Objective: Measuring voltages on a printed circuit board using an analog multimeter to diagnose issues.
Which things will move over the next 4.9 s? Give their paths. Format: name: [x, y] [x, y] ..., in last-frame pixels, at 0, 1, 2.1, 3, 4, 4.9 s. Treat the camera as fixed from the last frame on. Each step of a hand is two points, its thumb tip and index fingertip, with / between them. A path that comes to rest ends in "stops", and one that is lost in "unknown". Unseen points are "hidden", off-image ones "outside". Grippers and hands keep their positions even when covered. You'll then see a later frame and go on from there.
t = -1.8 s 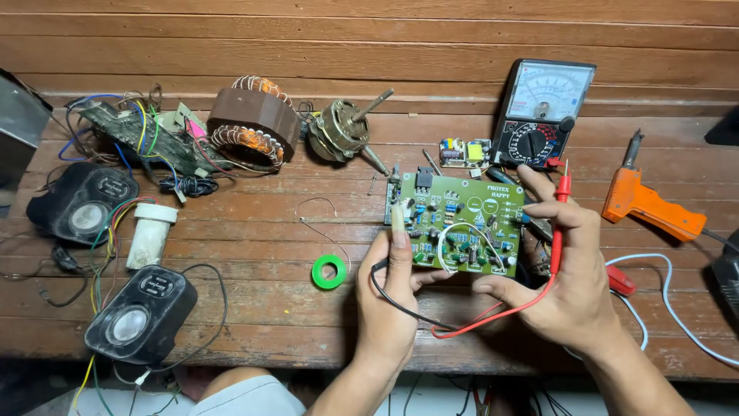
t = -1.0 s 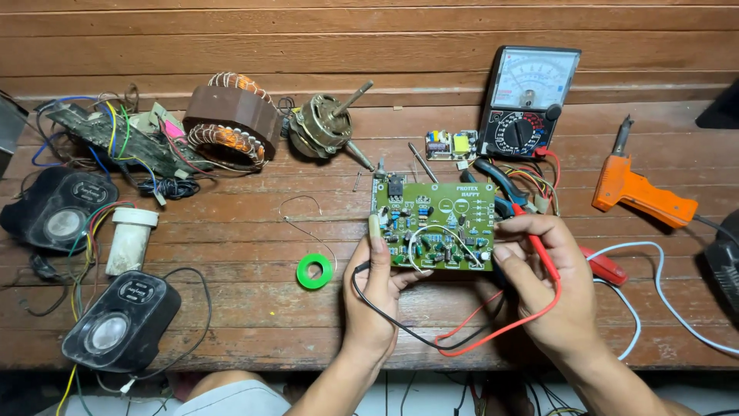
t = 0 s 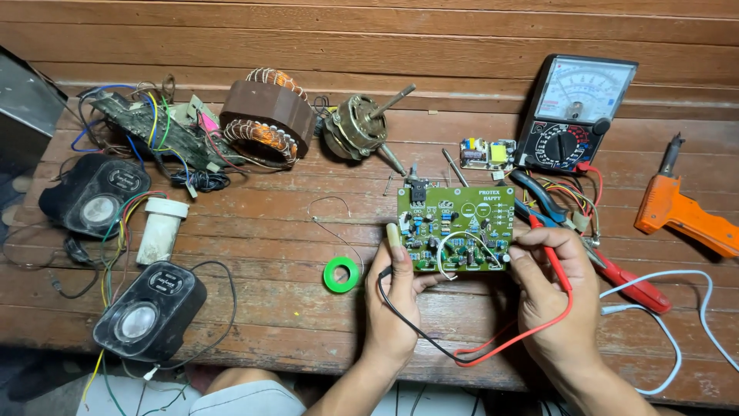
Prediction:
green printed circuit board: [455, 229] [456, 229] [457, 230] [463, 224] [482, 210] [467, 219]
red multimeter probe: [548, 251] [552, 255] [552, 255] [559, 253] [575, 243] [556, 243]
black multimeter probe: [387, 272] [387, 268] [388, 270] [388, 269] [389, 246] [391, 248]
left hand: [396, 246]/[415, 228] [398, 245]/[405, 222] [398, 246]/[411, 228] [393, 251]/[386, 223] [395, 241]/[393, 229] [396, 240]/[406, 236]
right hand: [514, 253]/[523, 241] [516, 256]/[525, 246] [516, 256]/[524, 246] [521, 252]/[532, 241] [538, 240]/[553, 230] [520, 243]/[529, 229]

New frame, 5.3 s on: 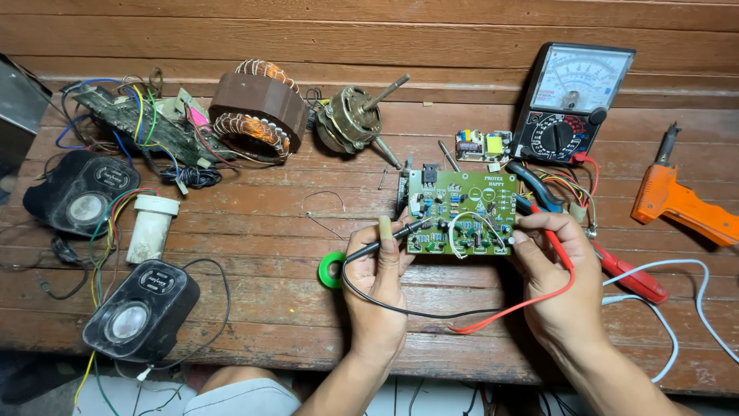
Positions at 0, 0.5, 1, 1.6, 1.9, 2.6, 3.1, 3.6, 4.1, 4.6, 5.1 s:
green printed circuit board: [461, 213] [462, 211] [462, 212] [464, 213] [499, 203] [448, 243] [438, 235] [446, 222] [446, 224] [446, 224] [451, 228]
red multimeter probe: [552, 236] [557, 237] [556, 239] [566, 240] [602, 260] [539, 279] [524, 242] [545, 244] [545, 246] [545, 245] [554, 242]
black multimeter probe: [385, 242] [384, 240] [383, 240] [381, 236] [404, 256] [379, 283] [366, 280] [375, 282] [374, 279] [374, 279] [384, 287]
left hand: [388, 235]/[396, 227] [385, 234]/[394, 229] [386, 234]/[395, 230] [381, 234]/[392, 226] [407, 243]/[424, 225] [385, 243]/[412, 258] [368, 241]/[411, 214] [381, 242]/[427, 212] [380, 240]/[421, 212] [381, 239]/[418, 219] [394, 244]/[422, 235]
right hand: [515, 236]/[524, 223] [520, 237]/[528, 223] [518, 240]/[528, 227] [521, 237]/[539, 226] [556, 238]/[572, 244] [483, 277]/[505, 269] [452, 291]/[497, 227] [470, 274]/[521, 227] [468, 276]/[521, 229] [465, 278]/[520, 230] [488, 261]/[528, 224]

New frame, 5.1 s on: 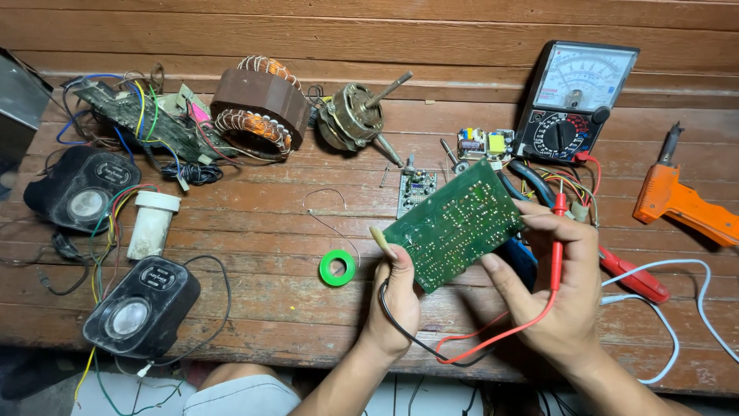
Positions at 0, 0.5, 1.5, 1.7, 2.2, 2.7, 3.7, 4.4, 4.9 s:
green printed circuit board: [454, 225] [468, 238] [469, 208] [459, 209] [477, 234] [499, 205] [496, 206] [488, 210] [488, 210]
red multimeter probe: [558, 240] [554, 239] [479, 282] [515, 303] [553, 233] [570, 227] [564, 227] [559, 228] [557, 228]
black multimeter probe: [386, 284] [397, 288] [389, 282] [385, 279] [396, 277] [406, 260] [387, 237] stops
left hand: [396, 242]/[424, 233] [411, 253]/[414, 289] [411, 241]/[426, 218] [403, 234]/[420, 215] [415, 236]/[422, 264] [354, 254]/[406, 218] [405, 229]/[405, 208] [403, 231]/[407, 219] [402, 233]/[409, 219]
right hand: [491, 259]/[532, 222] [509, 243]/[530, 225] [471, 296]/[444, 282] [469, 321]/[473, 302] [516, 230]/[527, 200] [541, 216]/[561, 195] [540, 217]/[554, 196] [533, 217]/[545, 199] [532, 218]/[546, 199]

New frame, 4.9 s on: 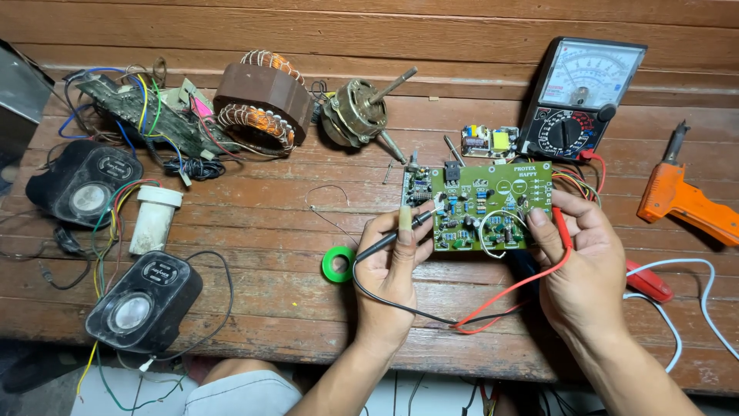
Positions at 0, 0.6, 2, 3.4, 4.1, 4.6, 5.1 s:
green printed circuit board: [492, 207] [475, 202] [473, 202] [473, 204] [498, 195] [482, 204] [468, 227]
red multimeter probe: [561, 226] [562, 231] [547, 229] [541, 232] [559, 253] [482, 260] [547, 235]
black multimeter probe: [389, 238] [383, 235] [387, 236] [388, 235] [388, 238] [404, 248] [389, 240]
left hand: [406, 230]/[413, 216] [397, 224]/[405, 217] [400, 227]/[407, 216] [401, 226]/[409, 218] [396, 233]/[408, 220] [420, 245]/[429, 236] [401, 232]/[414, 219]
right hand: [536, 216]/[550, 197] [537, 213]/[529, 189] [518, 226]/[528, 194] [511, 233]/[522, 201] [522, 241]/[533, 236] [481, 282]/[457, 254] [489, 251]/[522, 213]

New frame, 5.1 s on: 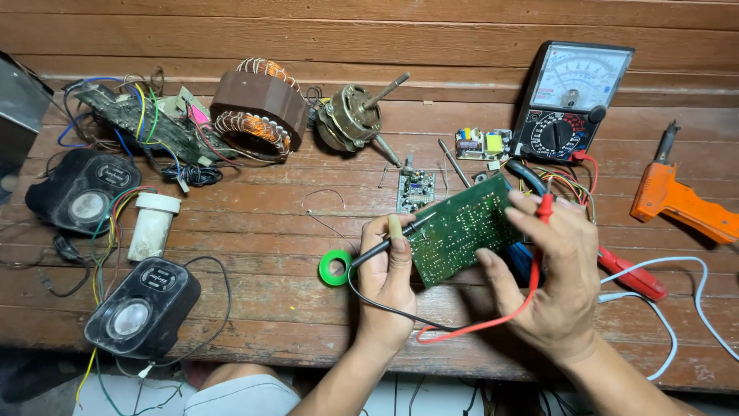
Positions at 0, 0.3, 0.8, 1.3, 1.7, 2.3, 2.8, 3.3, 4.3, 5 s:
green printed circuit board: [462, 230] [466, 236] [461, 230] [455, 226] [466, 223] [462, 210] [454, 213] [449, 212] [442, 211] [443, 211]
red multimeter probe: [539, 237] [542, 219] [545, 220] [543, 221] [546, 231] [478, 263] [491, 245] [517, 263] [480, 267] [480, 266]
black multimeter probe: [385, 244] [383, 242] [377, 241] [373, 240] [379, 241] [394, 253] [383, 241] [385, 243] [401, 246] [403, 246]
left hand: [396, 236]/[409, 223] [397, 232]/[411, 223] [387, 230]/[400, 223] [382, 231]/[396, 223] [387, 235]/[403, 221] [413, 251]/[421, 240] [397, 231]/[407, 226] [400, 232]/[415, 228] [417, 243]/[419, 237] [418, 242]/[423, 241]
right hand: [483, 253]/[514, 215] [493, 240]/[518, 196] [500, 234]/[519, 195] [505, 231]/[519, 199] [506, 234]/[519, 208] [473, 281]/[451, 265] [482, 283]/[465, 254] [489, 256]/[479, 236] [454, 264]/[450, 252] [452, 259]/[445, 255]

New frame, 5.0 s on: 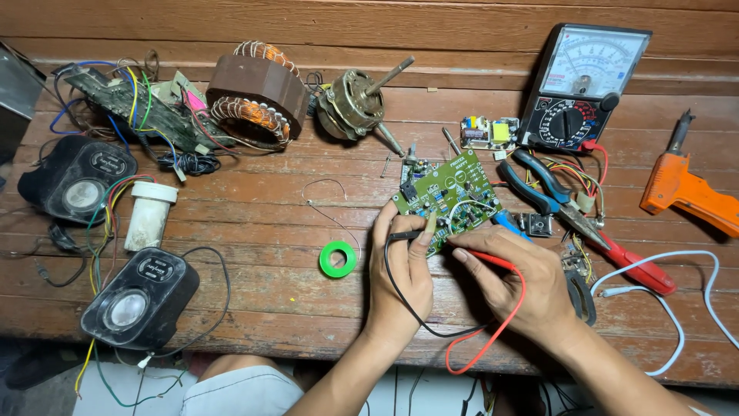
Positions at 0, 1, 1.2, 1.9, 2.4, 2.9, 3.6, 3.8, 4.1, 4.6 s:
green printed circuit board: [447, 200] [449, 199] [446, 200] [446, 208] [459, 205] [456, 216] [459, 243] [460, 246] [461, 247] [455, 243]
red multimeter probe: [485, 257] [485, 255] [486, 255] [531, 218] [526, 215] [518, 224] [507, 217] [504, 216] [515, 214] [505, 252]
black multimeter probe: [405, 236] [403, 232] [395, 229] [383, 221] [374, 215] [391, 229] [410, 225] [415, 225] [419, 222] [404, 217]
left hand: [421, 232]/[425, 231] [421, 228]/[424, 228] [416, 224]/[420, 224] [406, 215]/[416, 224] [396, 211]/[407, 217] [417, 216]/[419, 208] [444, 219]/[445, 213] [450, 224]/[454, 220] [439, 221]/[447, 218] [429, 215]/[431, 218]
right hand: [456, 250]/[449, 245] [457, 254]/[448, 242] [458, 255]/[450, 241] [491, 218]/[502, 183] [507, 224]/[520, 186] [490, 230]/[501, 193] [497, 224]/[491, 194] [495, 223]/[487, 197] [497, 216]/[497, 188] [489, 251]/[473, 239]

